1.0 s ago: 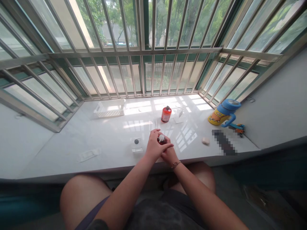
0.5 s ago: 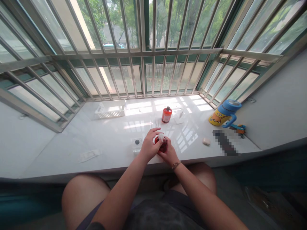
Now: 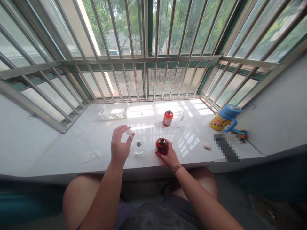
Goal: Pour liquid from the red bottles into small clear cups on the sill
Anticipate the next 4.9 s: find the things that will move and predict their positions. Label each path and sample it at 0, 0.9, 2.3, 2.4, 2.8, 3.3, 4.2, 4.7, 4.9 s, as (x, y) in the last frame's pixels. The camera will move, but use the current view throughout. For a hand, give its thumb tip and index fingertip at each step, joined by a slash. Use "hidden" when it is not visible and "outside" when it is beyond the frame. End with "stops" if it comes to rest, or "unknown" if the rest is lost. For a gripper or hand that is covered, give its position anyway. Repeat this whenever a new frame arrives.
red bottle: (162, 147) (156, 151) (156, 151) (156, 151) (156, 151) (156, 151) (156, 151) (158, 148) (158, 148)
black bottle cap: (139, 144) (139, 144) (139, 149) (139, 148) (138, 148) (139, 148) (161, 137) (162, 140) (162, 143)
translucent white bottle cap: (138, 144) (97, 154) stops
right hand: (157, 152)/(163, 140) (164, 150)/(171, 139) (141, 149)/(138, 146) (140, 150)/(139, 146) (139, 149)/(139, 146) (139, 150)/(138, 147) (161, 141)/(159, 138) (163, 143)/(164, 143) (163, 140)/(170, 144)

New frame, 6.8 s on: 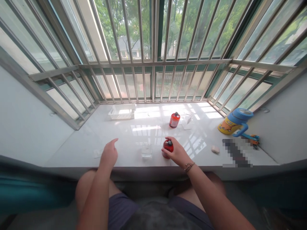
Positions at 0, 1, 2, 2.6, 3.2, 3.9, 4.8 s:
red bottle: (168, 148) (170, 146) (185, 142) (183, 144) stops
small clear square bottle: (147, 153) (147, 153) (145, 150) (155, 153) (156, 153) (153, 151) (167, 131)
black bottle cap: (169, 143) (172, 143) (188, 137) (189, 137) (189, 137) (189, 137) hidden
translucent white bottle cap: hidden (145, 140) (144, 146) (155, 149) (155, 150) (153, 147) hidden
left hand: (116, 146)/(119, 139) (146, 142)/(142, 136) (150, 152)/(145, 141) (159, 157)/(155, 146) (159, 157)/(154, 146) (157, 156)/(155, 146) (154, 166)/(156, 162)
right hand: (165, 149)/(167, 139) (166, 147)/(169, 140) (181, 141)/(190, 131) (162, 156)/(160, 142) (163, 157)/(165, 144) (156, 152)/(152, 144) (167, 130)/(167, 125)

